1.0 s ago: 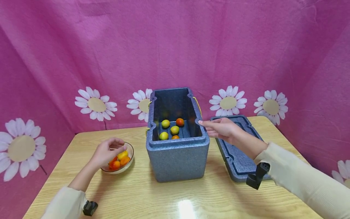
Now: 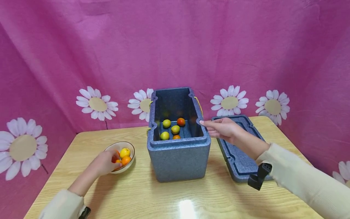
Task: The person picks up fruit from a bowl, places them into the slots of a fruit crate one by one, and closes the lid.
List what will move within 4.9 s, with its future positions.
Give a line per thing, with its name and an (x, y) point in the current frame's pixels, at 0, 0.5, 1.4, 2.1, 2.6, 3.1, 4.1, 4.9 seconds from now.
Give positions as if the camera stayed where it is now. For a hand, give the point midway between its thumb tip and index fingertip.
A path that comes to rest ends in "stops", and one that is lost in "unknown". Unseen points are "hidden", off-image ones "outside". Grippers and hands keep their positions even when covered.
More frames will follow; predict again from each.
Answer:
orange-red fruit: (114, 158) (117, 154) (111, 164) (116, 152) (125, 145) (132, 131) (157, 108) (172, 97)
left hand: (124, 161) (123, 160) (118, 163) (122, 151) (131, 143) (139, 130) (162, 107) (176, 96)

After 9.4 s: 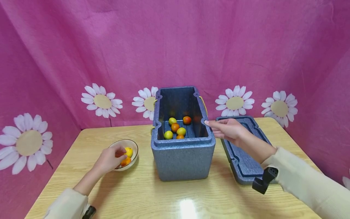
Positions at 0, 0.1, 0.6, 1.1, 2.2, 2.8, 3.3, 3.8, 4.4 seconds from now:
orange fruit: (126, 161) (126, 161) (124, 159) (124, 158) (133, 141) (136, 134) (137, 124) (144, 117) (153, 106)
left hand: (131, 154) (131, 155) (133, 159) (133, 157) (140, 139) (144, 131) (145, 122) (151, 115) (160, 103)

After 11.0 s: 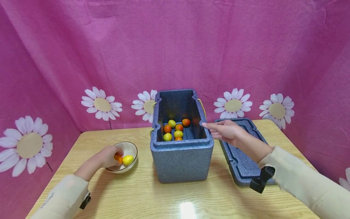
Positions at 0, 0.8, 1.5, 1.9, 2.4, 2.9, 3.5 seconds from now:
orange fruit: (119, 158) (119, 152) (125, 138) (131, 128) (138, 120) (147, 109) (162, 96)
left hand: (125, 159) (125, 151) (133, 136) (138, 127) (145, 119) (152, 108) (166, 95)

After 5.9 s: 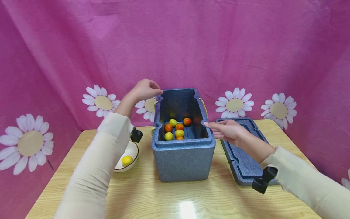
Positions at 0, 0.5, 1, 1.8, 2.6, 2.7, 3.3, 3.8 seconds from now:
yellow lemon: (127, 160) (127, 160) (127, 160) (127, 160) (127, 159) (126, 158) (128, 148) (137, 135)
left hand: (164, 93) (148, 109) (139, 130) (135, 152) (134, 158) (134, 157) (136, 146) (143, 135)

